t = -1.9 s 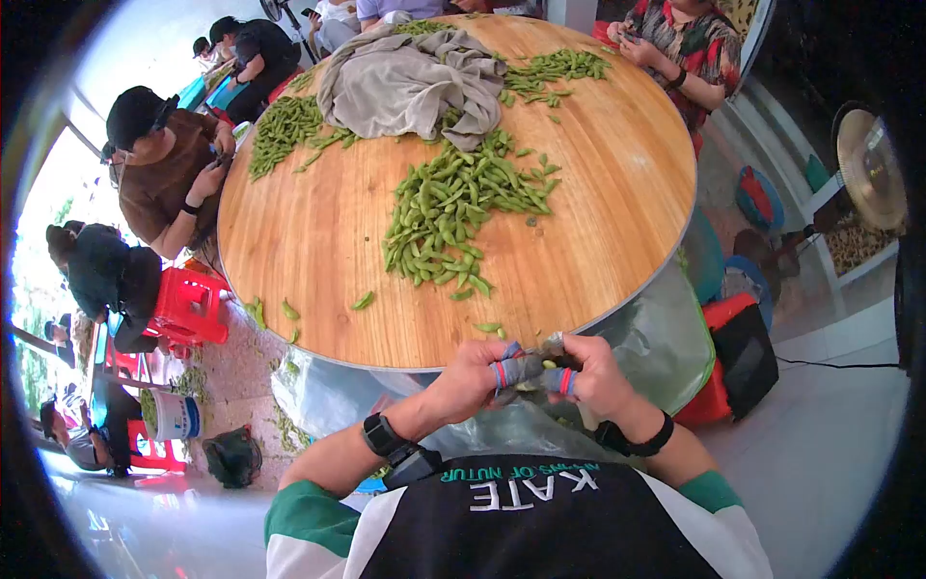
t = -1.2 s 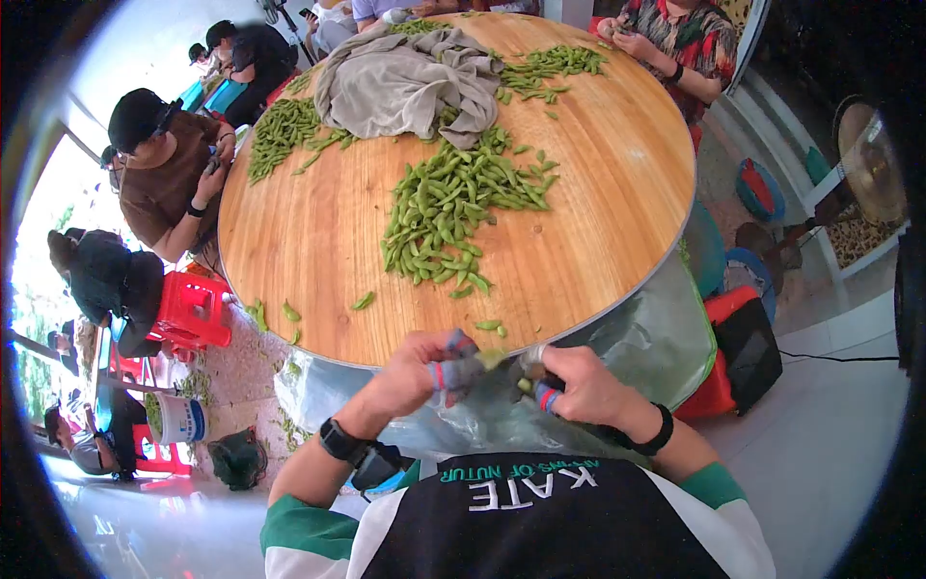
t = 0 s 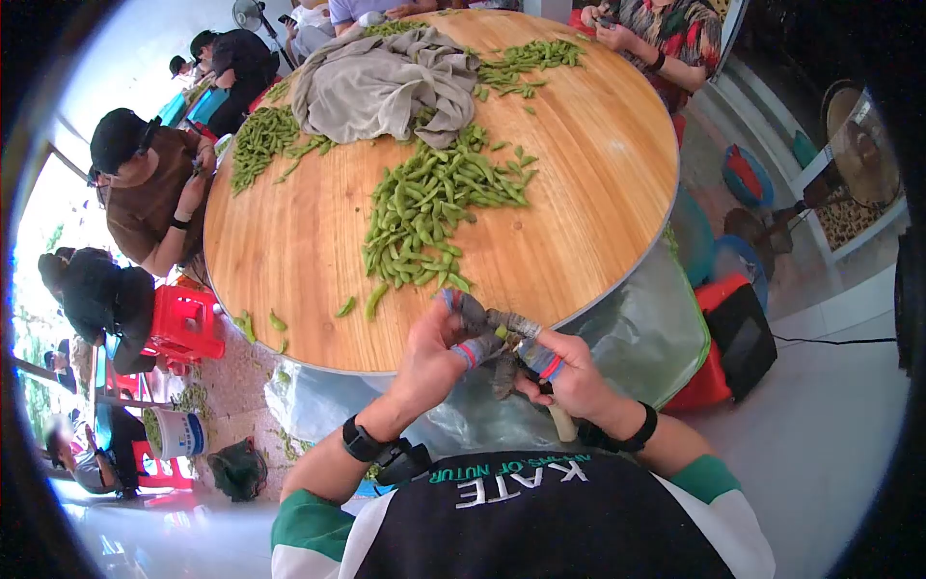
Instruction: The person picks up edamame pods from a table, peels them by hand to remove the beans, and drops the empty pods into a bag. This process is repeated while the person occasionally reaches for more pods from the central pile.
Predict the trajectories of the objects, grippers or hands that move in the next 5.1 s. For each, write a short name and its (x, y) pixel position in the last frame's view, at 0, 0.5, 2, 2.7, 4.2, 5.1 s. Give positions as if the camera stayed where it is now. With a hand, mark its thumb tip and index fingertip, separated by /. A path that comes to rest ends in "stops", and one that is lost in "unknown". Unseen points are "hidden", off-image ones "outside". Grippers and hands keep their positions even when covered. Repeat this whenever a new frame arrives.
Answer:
small knife with cream handle: (556, 411) hidden (567, 393) (556, 396) (571, 396) (560, 408)
green edamame pod: (502, 333) (500, 333) (339, 307) stops
green edamame pod: hidden hidden hidden (506, 320) (519, 322) (506, 341)
left hand: (491, 343)/(481, 311) (488, 339)/(474, 305) (428, 282)/(437, 266) (497, 328)/(504, 313) (500, 343)/(498, 317) (479, 351)/(494, 332)
right hand: (532, 354)/(499, 329) (525, 356)/(500, 321) (551, 340)/(525, 317) (543, 349)/(514, 299) (545, 323)/(519, 316) (528, 338)/(505, 339)

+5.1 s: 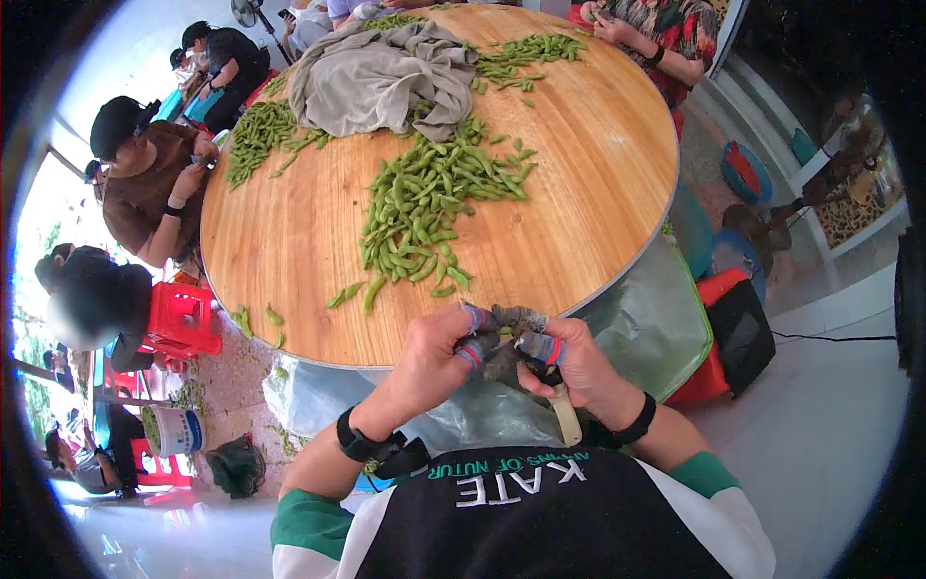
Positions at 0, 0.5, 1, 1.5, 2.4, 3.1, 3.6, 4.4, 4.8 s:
small knife with cream handle: (560, 402) (561, 403) (564, 384) (555, 391) hidden (558, 400) (576, 401) (570, 394) (556, 396)
green edamame pod: (505, 334) (499, 326) (505, 329) (507, 341) (513, 353) (511, 351) (334, 298) (283, 311) (283, 311)
left hand: (478, 345)/(493, 326) (482, 339)/(492, 318) (495, 341)/(496, 340) (498, 359)/(500, 349) (490, 368)/(507, 361) (491, 355)/(500, 353) (321, 309)/(320, 297) (419, 288)/(421, 271) (495, 318)/(488, 296)
right hand: (527, 331)/(504, 332) (527, 328)/(504, 329) (531, 321)/(513, 313) (519, 344)/(514, 340) (526, 368)/(524, 345) (520, 366)/(518, 349) (555, 350)/(532, 337) (553, 313)/(518, 313) (537, 328)/(506, 317)

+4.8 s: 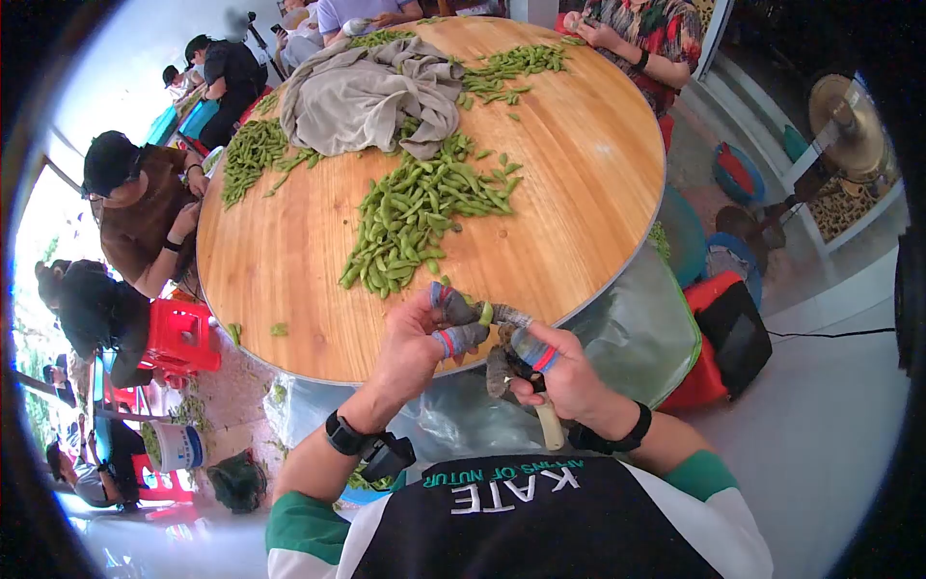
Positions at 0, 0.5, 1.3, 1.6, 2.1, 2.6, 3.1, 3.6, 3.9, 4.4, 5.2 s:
green edamame pod: (485, 313) (490, 327) (493, 329) (491, 331) (501, 333) (501, 372) (495, 385) (504, 387) (330, 313) (258, 307) (258, 307)
small green edamame pod: hidden hidden hidden hidden (430, 313) (430, 313) (430, 313) (430, 313) (430, 313) (428, 312) (493, 341)
left hand: (481, 333)/(473, 312) (480, 345)/(470, 324) (472, 350)/(475, 331) (471, 329)/(477, 325) (485, 353)/(490, 347) (486, 387)/(494, 372) (481, 391)/(493, 370) (480, 404)/(495, 382) (371, 351)/(375, 334) (430, 319)/(430, 308) (481, 349)/(474, 330)
right hand: (522, 342)/(491, 332) (514, 347)/(486, 330) (520, 330)/(497, 337) (518, 334)/(494, 337) (509, 346)/(509, 309) (515, 376)/(511, 354) (506, 398)/(506, 373) (524, 392)/(520, 371) (525, 366)/(510, 359) (518, 363)/(495, 352) (516, 361)/(491, 334)

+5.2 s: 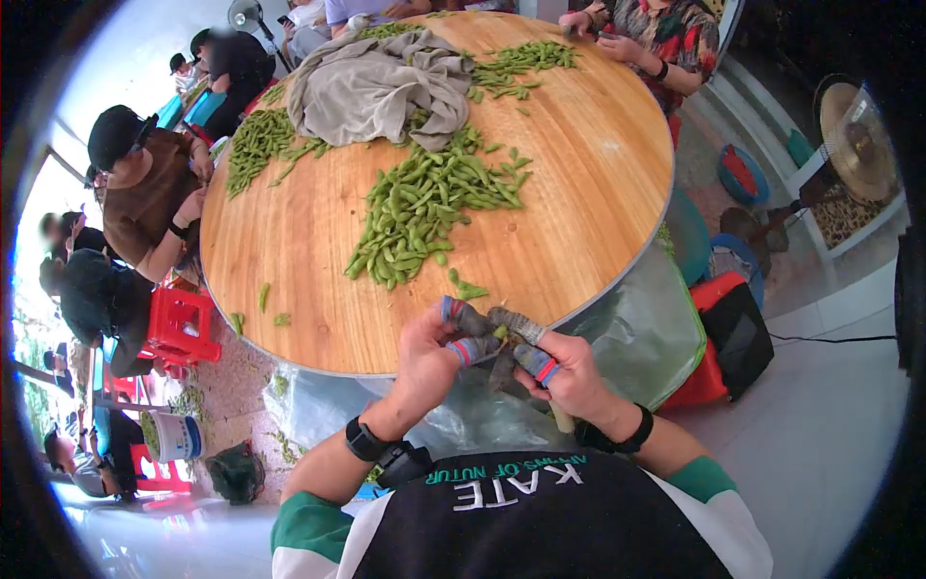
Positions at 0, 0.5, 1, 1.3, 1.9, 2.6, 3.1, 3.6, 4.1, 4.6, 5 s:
small green edamame pod: (502, 334) (513, 359) (307, 319) stops
green edamame pod: hidden hidden hidden hidden (460, 324) (467, 316) (495, 324) (497, 334) (499, 353) (510, 368) hidden
left hand: (489, 342)/(483, 323) (495, 359)/(497, 331) (378, 310)/(383, 296) (464, 315)/(473, 293) (436, 331)/(447, 311) (459, 335)/(458, 313) (490, 339)/(485, 321) (489, 344)/(476, 323) (478, 345)/(474, 330) (495, 364)/(499, 335) (465, 295)/(473, 277)
right hand: (524, 355)/(500, 327) (525, 372)/(515, 337) (553, 336)/(526, 341) (558, 333)/(530, 342) (538, 347)/(507, 342) (537, 347)/(505, 332) (524, 352)/(499, 331) (519, 353)/(493, 326) (519, 369)/(494, 348) (517, 384)/(507, 355) (520, 399)/(504, 375)

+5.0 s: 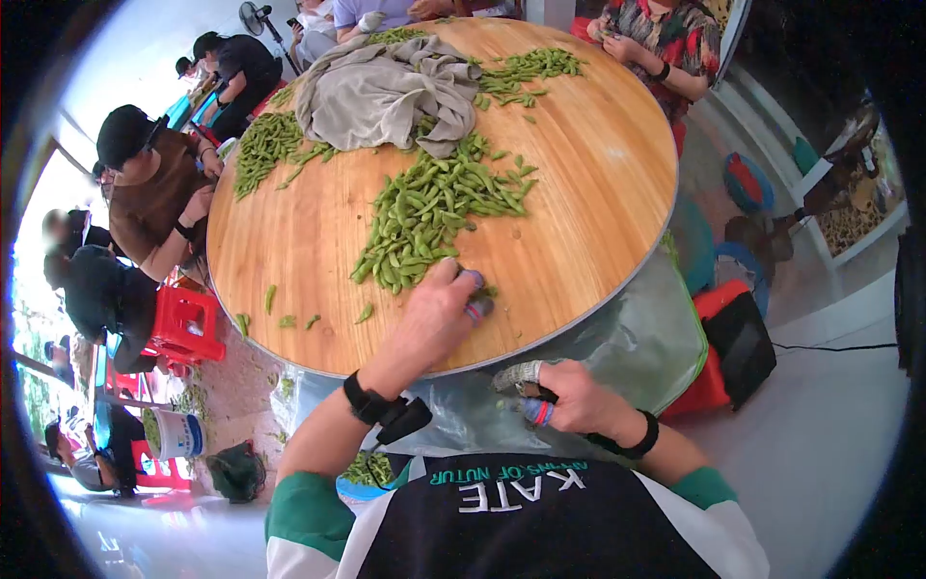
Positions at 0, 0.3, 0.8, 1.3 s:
small knife with cream handle: hidden hidden (596, 395) (537, 401)
left hand: (469, 301)/(477, 283) (457, 324)/(460, 307) (326, 293)/(328, 274) (356, 310)/(354, 290)
right hand: (521, 405)/(506, 381) (520, 400)/(509, 378) (593, 307)/(544, 307) (503, 345)/(475, 339)

